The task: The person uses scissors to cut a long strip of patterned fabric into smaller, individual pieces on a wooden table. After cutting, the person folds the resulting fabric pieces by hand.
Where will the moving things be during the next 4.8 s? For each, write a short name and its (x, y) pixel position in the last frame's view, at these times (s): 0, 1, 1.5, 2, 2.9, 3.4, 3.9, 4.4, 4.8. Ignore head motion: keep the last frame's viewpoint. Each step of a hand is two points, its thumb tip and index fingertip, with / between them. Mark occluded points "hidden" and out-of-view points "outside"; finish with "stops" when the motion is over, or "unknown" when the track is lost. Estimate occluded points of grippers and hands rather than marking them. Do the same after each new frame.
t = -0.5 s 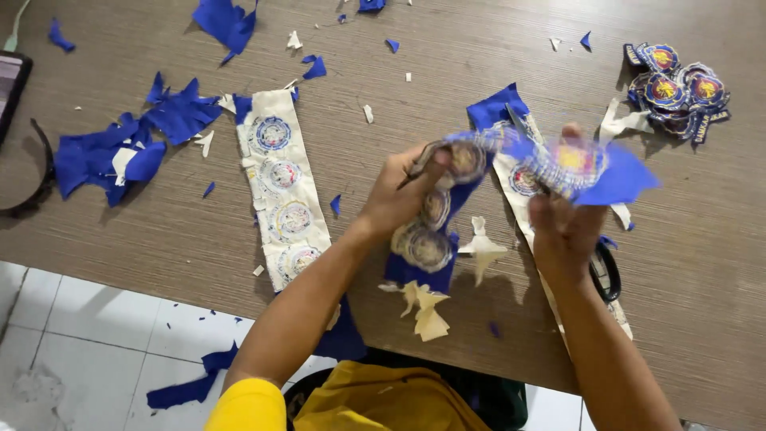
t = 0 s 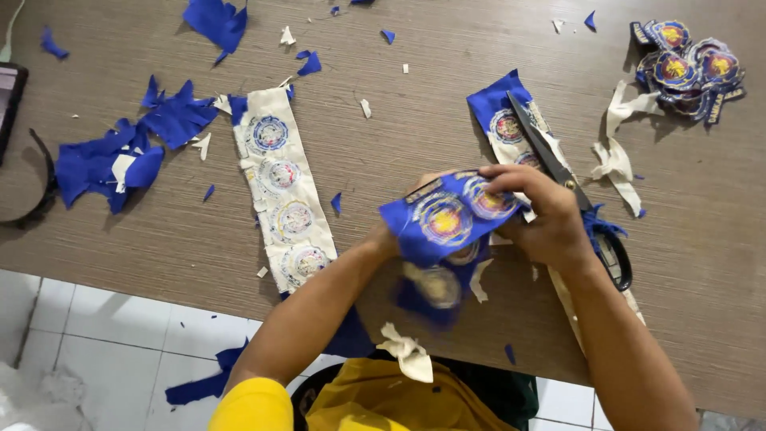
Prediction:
blue fabric strip with embroidered badges and white backing: (467, 233) (507, 231) (528, 250) (526, 244) (510, 242) (497, 246) (504, 241) (501, 243) (496, 230)
left hand: (477, 180)/(486, 187) (507, 271)/(498, 250) (460, 146)/(456, 147) (489, 176)/(485, 163) (475, 167)/(478, 169) (471, 176)/(475, 182) (483, 174)/(472, 170) (478, 170)/(477, 173) (453, 156)/(448, 114)
right hand: (480, 216)/(487, 191) (544, 172)/(551, 144) (520, 178)/(520, 156) (520, 177)/(528, 163) (517, 182)/(508, 168) (539, 178)/(518, 152) (528, 183)/(518, 159) (499, 182)/(497, 184) (519, 177)/(504, 176)

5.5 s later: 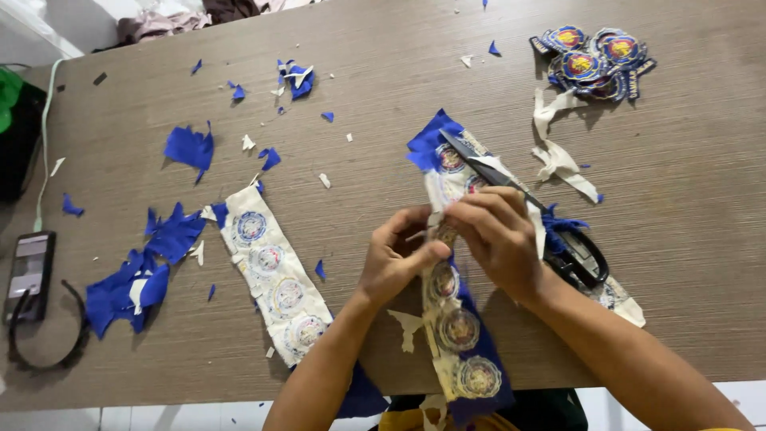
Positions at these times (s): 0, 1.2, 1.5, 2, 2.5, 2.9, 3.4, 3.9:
blue fabric strip with embroidered badges and white backing: (444, 278) (420, 289) (422, 289) (416, 290) (408, 301) stops
left hand: (448, 242)/(438, 209) (437, 251)/(437, 198) (439, 257)/(437, 200) (436, 249)/(427, 188) (435, 264)/(429, 194) (438, 270)/(434, 199) (435, 265)/(419, 190) (435, 266)/(424, 195)
right hand: (450, 214)/(447, 209) (442, 237)/(441, 234) (449, 234)/(448, 234) (443, 242)/(433, 231) (434, 261)/(430, 252) (443, 261)/(433, 257) (438, 244)/(430, 243) (430, 257)/(432, 252)

